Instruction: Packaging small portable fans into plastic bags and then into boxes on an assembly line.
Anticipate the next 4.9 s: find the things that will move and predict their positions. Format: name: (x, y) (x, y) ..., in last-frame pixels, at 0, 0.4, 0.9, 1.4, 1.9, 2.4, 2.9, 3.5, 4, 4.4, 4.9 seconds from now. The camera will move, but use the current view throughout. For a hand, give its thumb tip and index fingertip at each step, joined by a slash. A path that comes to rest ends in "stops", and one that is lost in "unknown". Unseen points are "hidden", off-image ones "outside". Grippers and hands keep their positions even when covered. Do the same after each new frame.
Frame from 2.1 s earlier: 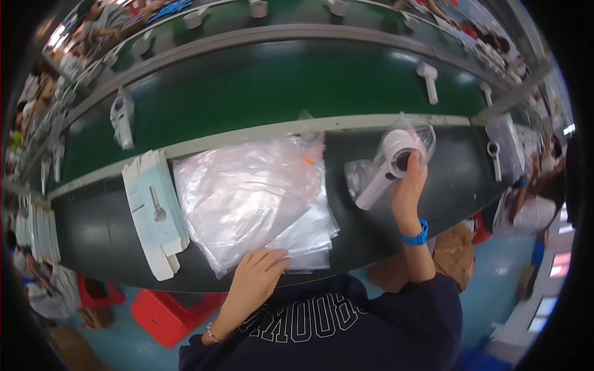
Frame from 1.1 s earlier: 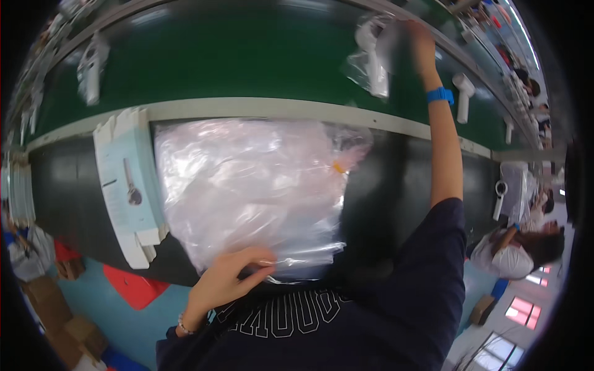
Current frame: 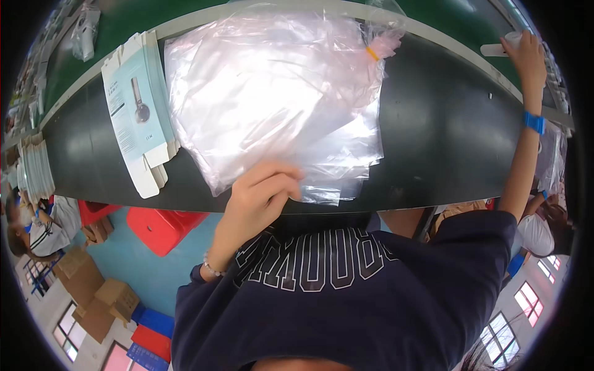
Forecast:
white handheld fan: (504, 46) (497, 115) (401, 198) (402, 203) (402, 194) (429, 190) (438, 187) (443, 197) (469, 91) outside outside
clear plastic bag: hidden (332, 165) (322, 172) (363, 171) (383, 155) (401, 151) (421, 142) (432, 181) (462, 107) outside outside
left hand: (291, 185)/(295, 186) (314, 165)/(321, 156) (315, 175)/(336, 158) (365, 204)/(398, 187) (365, 213)/(392, 172) (390, 205)/(419, 177) (397, 209)/(431, 182) (417, 239)/(447, 199) (272, 162)/(278, 126) (154, 119)/(122, 107) (162, 96)/(108, 97)
right hand: (509, 41)/(522, 32) (504, 138)/(514, 123) (428, 238)/(431, 174) (426, 223)/(430, 175) (408, 238)/(433, 181) (434, 226)/(455, 176) (423, 215)/(460, 176) (429, 231)/(479, 178) (475, 78)/(486, 55) outside outside

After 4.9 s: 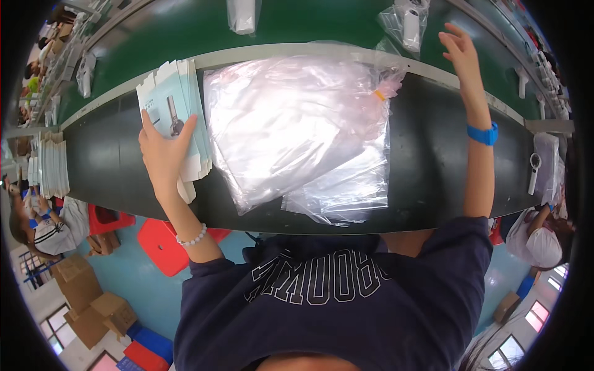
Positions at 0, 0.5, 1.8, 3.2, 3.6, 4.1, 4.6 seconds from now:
light blue and white fan box: (169, 125) (199, 101) (421, 192) (411, 200) (417, 213) (412, 214) (411, 226)
left hand: (192, 120)/(141, 112) (248, 171)/(124, 108) (367, 243)/(361, 166) (397, 236)/(404, 175) (415, 234)/(422, 216) (411, 224)/(424, 217) (407, 238)/(393, 215)
right hand: (441, 31)/(445, 22) (418, 123)/(426, 71) (453, 182)/(387, 112) (440, 203)/(447, 135) (436, 209)/(458, 142) (425, 211)/(426, 184) (463, 218)/(445, 133)

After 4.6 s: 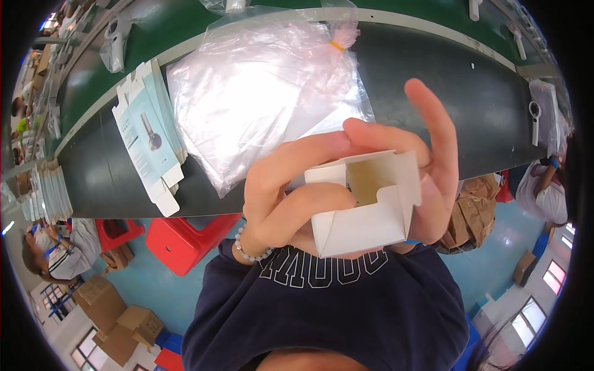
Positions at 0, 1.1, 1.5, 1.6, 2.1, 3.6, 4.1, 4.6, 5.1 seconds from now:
light blue and white fan box: (360, 199) (338, 205) (330, 207) (326, 207) (306, 224) (95, 32) stops
light blue and white fan box: (146, 139) (146, 139) (146, 139) (146, 139) (146, 139) (126, 136) (302, 94) (397, 162) (416, 199)
left hand: (382, 212)/(350, 186) (365, 215)/(280, 206) (367, 214)/(292, 220) (366, 212)/(294, 218) (353, 225)/(300, 237) (187, 182)/(105, 148) (293, 149)/(274, 137) (358, 189)/(321, 98) (373, 206)/(381, 126)
right hand: (444, 181)/(408, 75) (362, 220)/(363, 191) (356, 204)/(334, 157) (352, 201)/(331, 159) (359, 217)/(326, 174) (142, 153)/(118, 42) (314, 154)/(359, 5) (370, 235)/(459, 96) (385, 242)/(456, 178)

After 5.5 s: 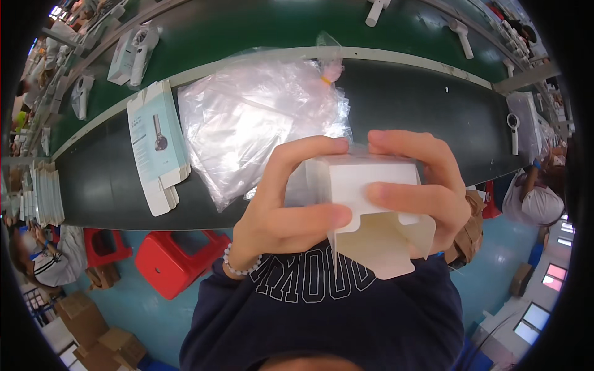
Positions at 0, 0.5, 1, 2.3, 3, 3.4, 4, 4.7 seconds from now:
light blue and white fan box: (367, 204) (377, 204) (370, 196) (378, 174) (373, 137) (374, 143) (368, 155) (219, 12)
left hand: (348, 217)/(347, 196) (357, 219)/(370, 219) (345, 204)/(365, 203) (373, 190)/(395, 200) (375, 191)/(355, 118) (368, 193)/(356, 131) (352, 200)/(347, 150) (312, 198)/(311, 171)
right hand: (361, 233)/(374, 192) (369, 209)/(380, 180) (418, 244)/(389, 153) (405, 182)/(402, 133) (385, 157)/(388, 77) (382, 161)/(383, 88) (375, 239)/(384, 92) (225, 34)/(220, 4)

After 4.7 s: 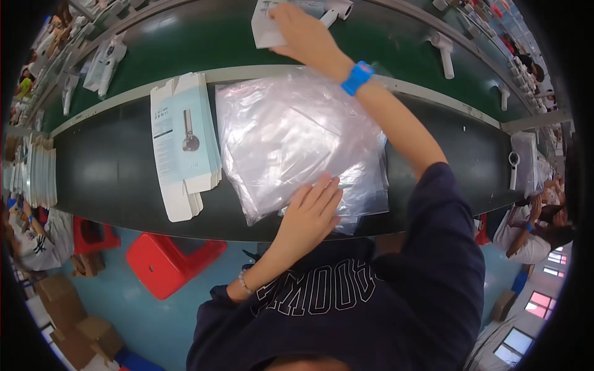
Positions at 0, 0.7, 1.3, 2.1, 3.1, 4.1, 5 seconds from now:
light blue and white fan box: (278, 20) (255, 28) stops
white handheld fan: (335, 12) (313, 30) (364, 45) (402, 136) (398, 153) (411, 183) (407, 193)
clear plastic bag: hidden hidden hidden (349, 189) (357, 189) (351, 197) (368, 184)
left hand: (336, 219)/(340, 195) (344, 222)/(350, 202) (347, 218)/(347, 205) (335, 209)/(335, 205) (335, 199)/(342, 186) (333, 187)/(335, 181) (383, 206)/(399, 178)
right hand: (269, 43)/(271, 10) (314, 18)/(333, 10) (378, 43)/(378, 39) (417, 139)/(417, 123) (410, 158)/(415, 145) (427, 186)/(429, 158) (404, 197)/(434, 172)

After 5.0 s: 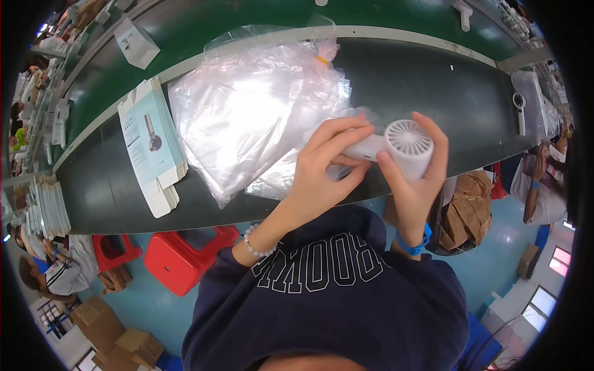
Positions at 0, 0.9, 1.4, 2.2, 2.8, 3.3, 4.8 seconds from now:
white handheld fan: (385, 148) (359, 147) (307, 117) (109, 45) (93, 65) stops
clear plastic bag: (339, 144) (344, 141) (301, 127) (109, 49) (92, 69) stops
white handheld fan: (321, 3) (321, 3) (321, 3) (321, 3) (321, 3) outside (349, 189)
left hand: (362, 168)/(373, 131) (355, 177)/(368, 128) (306, 147)/(294, 98) (343, 190)/(344, 170) (344, 176)/(344, 166) (305, 172)/(312, 153) (309, 171)/(312, 161)
right hand: (383, 154)/(419, 118) (357, 156)/(379, 116) (312, 152)/(302, 119) (140, 19)/outside outside outside (341, 195)/(378, 154)

